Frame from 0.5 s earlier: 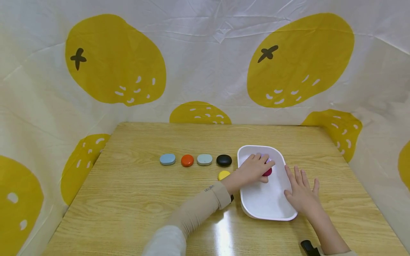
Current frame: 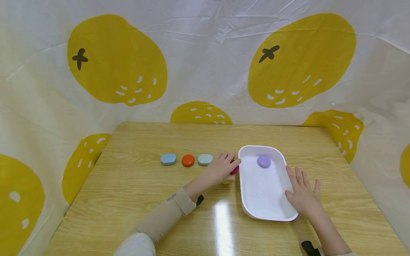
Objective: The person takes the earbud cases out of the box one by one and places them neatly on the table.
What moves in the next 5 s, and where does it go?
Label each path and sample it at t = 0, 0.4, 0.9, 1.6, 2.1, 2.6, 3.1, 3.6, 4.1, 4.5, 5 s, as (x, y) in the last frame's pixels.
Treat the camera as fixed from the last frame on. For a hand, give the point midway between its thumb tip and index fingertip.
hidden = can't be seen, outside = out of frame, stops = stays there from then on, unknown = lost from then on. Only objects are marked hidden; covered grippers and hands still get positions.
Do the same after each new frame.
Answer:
round magenta earbud case: (233, 169) (213, 174) (209, 175) stops
round lavender earbud case: (264, 161) (264, 161) (264, 161) (264, 161) (264, 161) (266, 162) (264, 161) (264, 164) (250, 163) (209, 162) (192, 173)
left hand: (238, 171) (218, 176) (214, 178) (234, 160) (266, 161) (270, 164) (269, 166) (271, 167) (253, 167) (215, 170) (195, 177)

